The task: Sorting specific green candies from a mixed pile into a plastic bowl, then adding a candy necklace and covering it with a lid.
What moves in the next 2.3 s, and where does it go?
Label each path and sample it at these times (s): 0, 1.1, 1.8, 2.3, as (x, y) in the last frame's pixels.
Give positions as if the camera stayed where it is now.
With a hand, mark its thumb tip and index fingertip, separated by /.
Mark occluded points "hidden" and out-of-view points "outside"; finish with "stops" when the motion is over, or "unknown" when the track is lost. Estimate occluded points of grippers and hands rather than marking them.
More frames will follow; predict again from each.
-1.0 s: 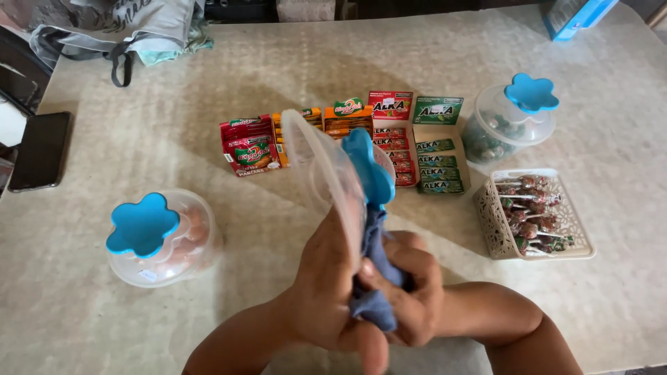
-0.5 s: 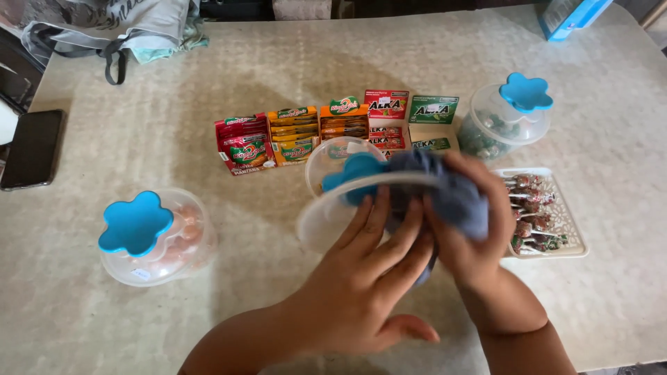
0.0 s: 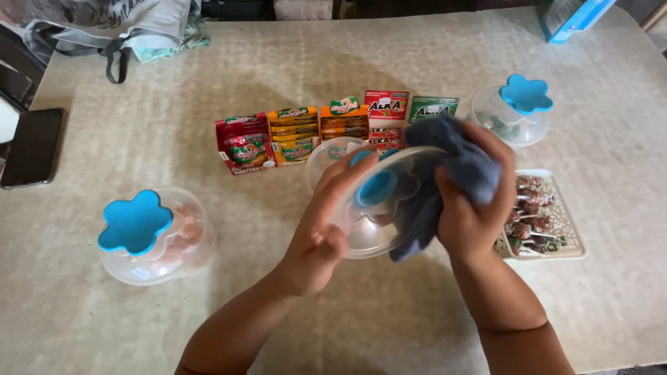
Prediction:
clear lid with blue flower knob: (388, 200) (349, 177) (361, 176) (407, 195)
blue cloth: (443, 175) (389, 187) (370, 220) (404, 252)
left hand: (338, 245)/(371, 161) (336, 211)/(344, 155) (350, 213)/(361, 160) (397, 239)/(379, 172)
right hand: (445, 172)/(472, 137) (393, 193)/(383, 167) (359, 212)/(355, 186) (411, 223)/(402, 180)

